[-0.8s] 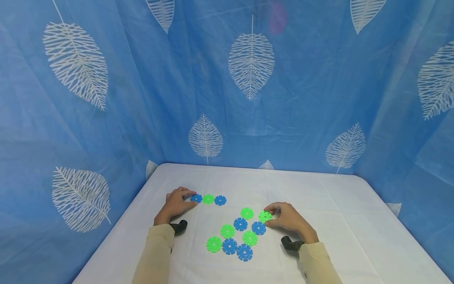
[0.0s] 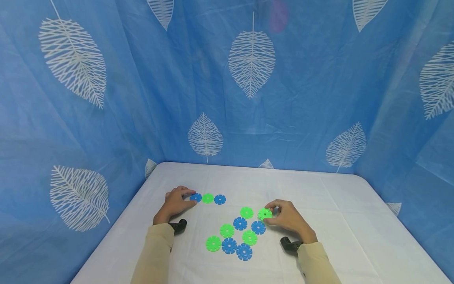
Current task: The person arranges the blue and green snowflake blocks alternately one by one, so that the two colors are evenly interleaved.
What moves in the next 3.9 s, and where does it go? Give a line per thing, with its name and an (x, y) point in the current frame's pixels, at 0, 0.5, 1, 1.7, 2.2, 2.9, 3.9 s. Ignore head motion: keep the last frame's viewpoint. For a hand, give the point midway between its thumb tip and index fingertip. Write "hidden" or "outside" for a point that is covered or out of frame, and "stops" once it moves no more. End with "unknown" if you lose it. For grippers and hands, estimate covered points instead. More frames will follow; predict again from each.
green snowflake block: (265, 215) (264, 209) (259, 201) (244, 192) (233, 193) (232, 200) (232, 201)
right hand: (266, 217) (265, 212) (260, 204) (245, 195) (235, 195) (233, 201) (233, 202)

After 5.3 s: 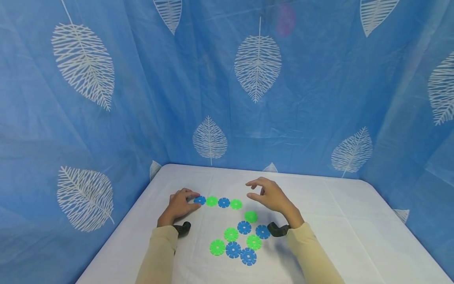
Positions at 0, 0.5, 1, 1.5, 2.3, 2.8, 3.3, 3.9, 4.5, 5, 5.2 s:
right hand: (248, 192) (257, 193) (264, 197) (269, 203) (267, 211) (264, 225) (263, 230) (264, 234) stops

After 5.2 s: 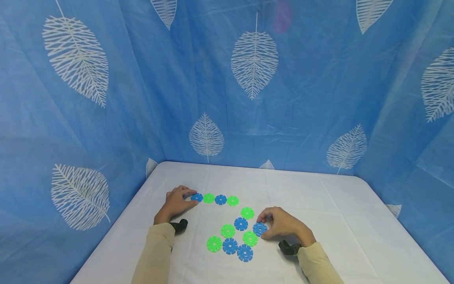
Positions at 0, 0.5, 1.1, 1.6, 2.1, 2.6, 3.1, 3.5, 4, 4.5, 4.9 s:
blue snowflake block: (260, 230) (260, 229) (262, 224) (262, 217) (261, 203) (255, 194) (249, 194) (246, 198) (246, 201) stops
right hand: (262, 232) (262, 232) (263, 227) (264, 220) (262, 206) (256, 195) (250, 196) (246, 200) stops

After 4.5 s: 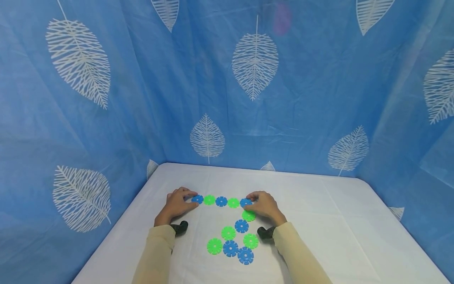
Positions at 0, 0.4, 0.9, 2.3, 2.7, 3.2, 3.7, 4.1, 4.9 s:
right hand: (246, 204) (247, 205) (247, 203) (254, 199) (253, 206) (252, 213) (253, 218) stops

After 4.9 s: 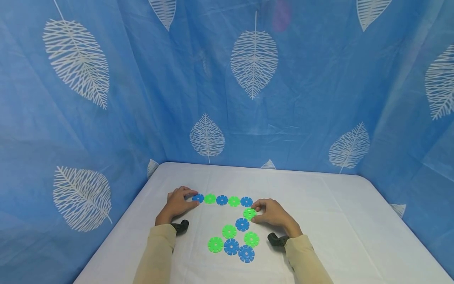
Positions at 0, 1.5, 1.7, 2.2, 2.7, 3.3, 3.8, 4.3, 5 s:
green snowflake block: (250, 214) (250, 208) (252, 204) (257, 199) (260, 199) stops
right hand: (253, 217) (255, 210) (256, 206) (260, 200) (263, 200) stops

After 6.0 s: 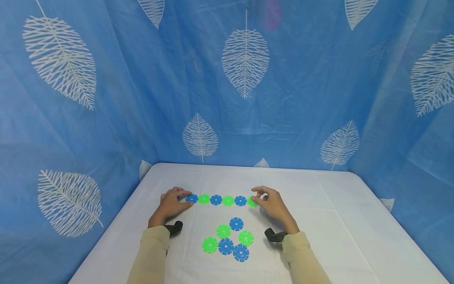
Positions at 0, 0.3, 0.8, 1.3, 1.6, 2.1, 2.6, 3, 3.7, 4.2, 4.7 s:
right hand: (253, 195) (251, 195) (246, 202) (240, 212) (239, 217) (239, 222) (239, 224) stops

